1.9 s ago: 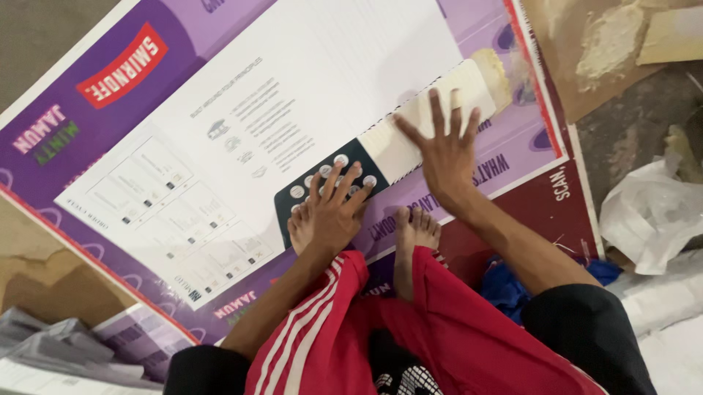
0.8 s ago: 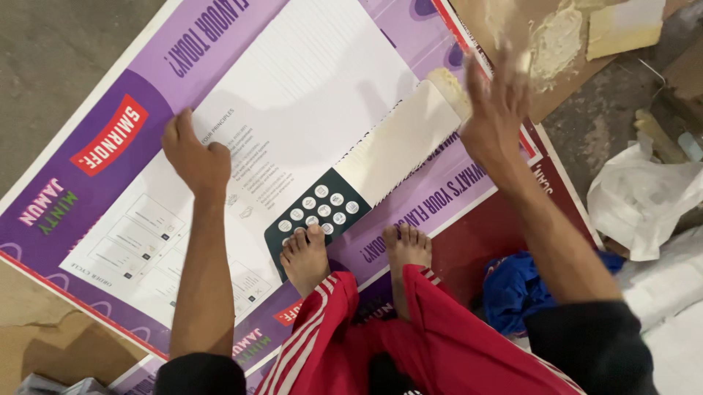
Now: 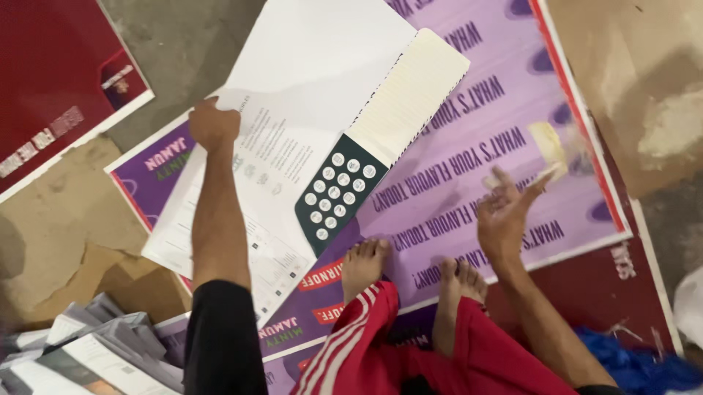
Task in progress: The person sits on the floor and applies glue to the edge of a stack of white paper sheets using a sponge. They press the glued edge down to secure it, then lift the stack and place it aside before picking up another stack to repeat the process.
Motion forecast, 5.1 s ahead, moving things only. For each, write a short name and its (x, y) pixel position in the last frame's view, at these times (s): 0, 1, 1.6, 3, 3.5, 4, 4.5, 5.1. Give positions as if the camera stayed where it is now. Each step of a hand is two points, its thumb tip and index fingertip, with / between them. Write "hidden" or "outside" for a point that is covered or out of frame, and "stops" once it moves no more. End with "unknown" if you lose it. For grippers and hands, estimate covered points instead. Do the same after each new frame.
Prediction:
fanned stack of white printed sheets with glued flaps: (302, 154) (279, 162) (269, 159) outside outside outside outside outside
left hand: (226, 114)/(222, 104) (325, 191)/(321, 172) (321, 190)/(317, 172) (10, 200)/(26, 191) (20, 214)/(16, 210) outside outside outside
right hand: (488, 196)/(555, 169) (373, 179)/(432, 142) (365, 175)/(427, 136) (392, 200)/(396, 174) (450, 198)/(517, 174) (399, 177)/(470, 149) (382, 164)/(451, 132) (405, 152)/(472, 120)

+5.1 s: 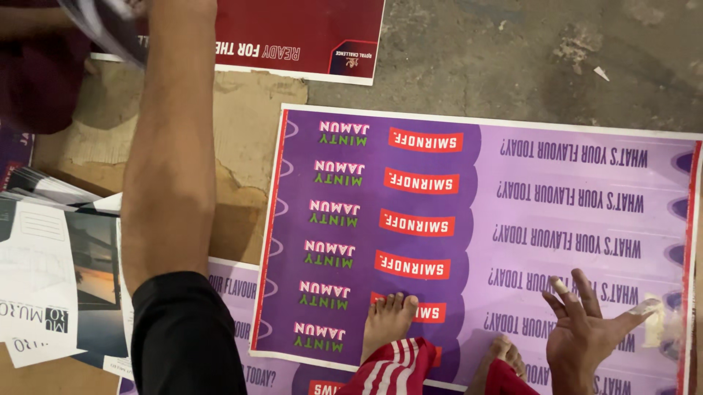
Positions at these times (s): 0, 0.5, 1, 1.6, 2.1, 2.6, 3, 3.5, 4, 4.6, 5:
fanned stack of white printed sheets with glued flaps: (110, 24) (87, 38) (65, 51) outside stops
right hand: (578, 297)/(645, 309) (572, 299)/(643, 305) (568, 297)/(633, 302) (542, 285)/(620, 291) (509, 283)/(565, 279) (512, 283)/(567, 276) (512, 282)/(566, 275) (514, 282)/(569, 274) (509, 268)/(550, 238) (345, 145)/(312, 126) (178, 54)/(146, 36)

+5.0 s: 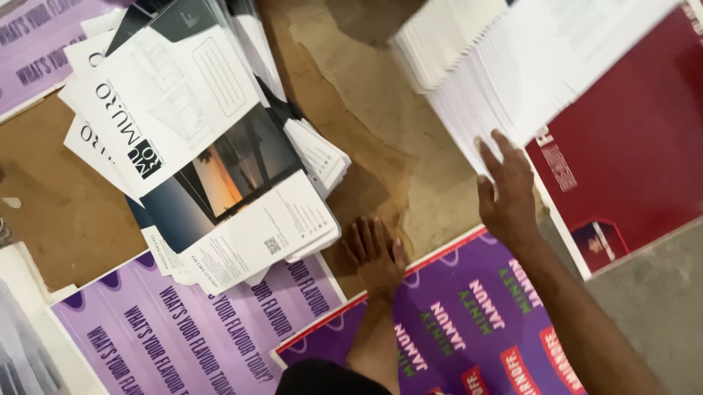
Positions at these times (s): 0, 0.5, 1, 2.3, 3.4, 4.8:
left hand: (396, 240)/(374, 219) (395, 225)/(377, 206) (397, 223)/(378, 203) (397, 222)/(378, 204) (394, 218)/(374, 200) (393, 225)/(370, 205)
right hand: (480, 177)/(481, 142) (446, 98)/(473, 59) (420, 86)/(444, 50) (383, 68)/(398, 31) (376, 72)/(388, 30) (487, 236)/(505, 226)

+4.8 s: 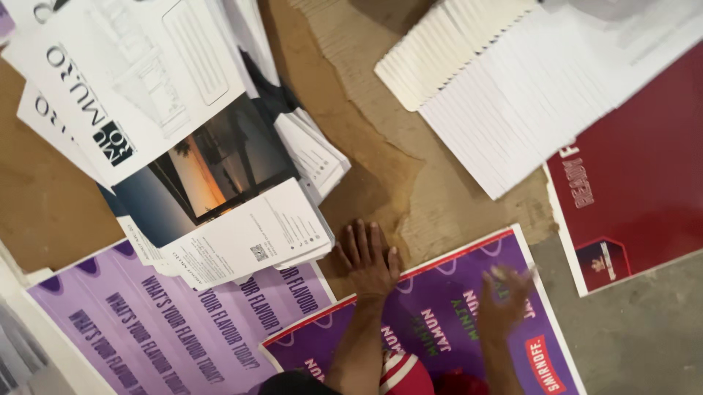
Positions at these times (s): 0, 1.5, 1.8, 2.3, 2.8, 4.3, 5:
stack of white printed folder sheets: (176, 137) (176, 137) (176, 137) (176, 137) (176, 137) (191, 167) outside
left hand: (392, 248)/(372, 224) outside outside outside outside (194, 280)/(184, 272) unknown
right hand: (485, 274)/(504, 268) outside outside outside outside outside outside

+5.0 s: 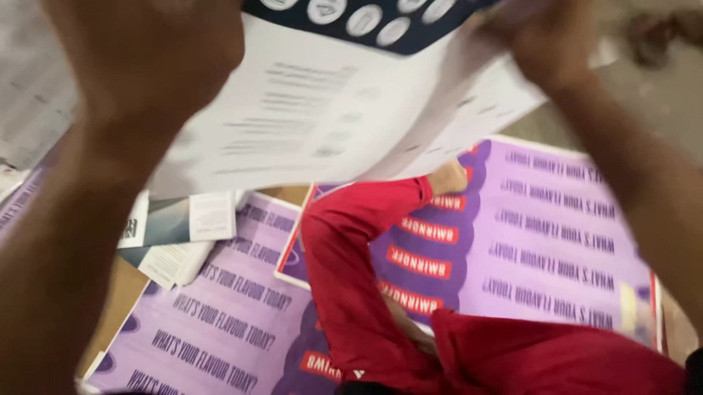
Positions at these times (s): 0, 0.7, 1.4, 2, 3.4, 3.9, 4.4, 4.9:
stack of white printed folder sheets: (341, 93) (516, 196) (535, 220) (539, 233) (512, 215) (580, 234) (677, 222) (602, 214)
left hand: (228, 5)/outside (424, 209)/(426, 155) (415, 194)/(404, 188) (401, 201)/(397, 183) (385, 212)/(384, 191) (439, 208)/(429, 192) (520, 172)/(501, 141) (614, 200)/(641, 184)
right hand: (476, 37)/outside (471, 206)/(521, 139) (458, 196)/(490, 141) (437, 175)/(464, 128) (515, 227)/(571, 149) (487, 211)/(487, 144) outside outside

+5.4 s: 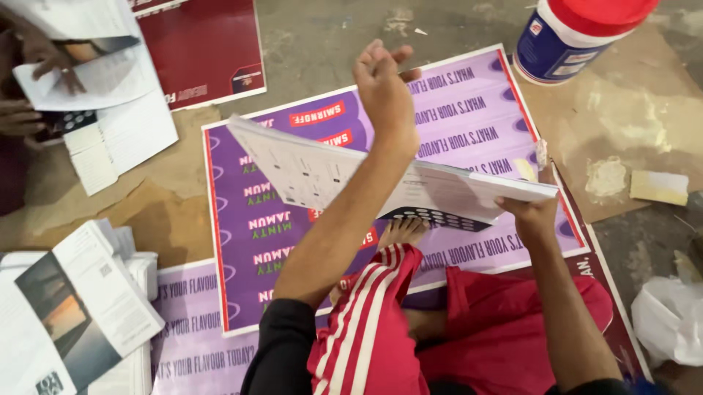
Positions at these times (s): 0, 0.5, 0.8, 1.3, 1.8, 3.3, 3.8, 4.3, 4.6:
stack of white printed folder sheets: (401, 187) (368, 178) (372, 176) (373, 190) (374, 211) (355, 191) (348, 199) stops
left hand: (382, 47)/(384, 39) (443, 88)/(413, 72) (447, 99)/(426, 82) (425, 202)/(424, 167) (239, 202)/(230, 183) (260, 224)/(254, 234) (276, 222)/(266, 227) (266, 229)/(254, 233) (263, 237)/(249, 242)
right hand: (497, 198)/(516, 168) (426, 177)/(509, 128) (377, 108)/(439, 40) (498, 198)/(540, 115) (483, 216)/(509, 175) (461, 223)/(493, 181) (446, 223)/(454, 169) (433, 218)/(453, 159) (442, 214)/(469, 154)

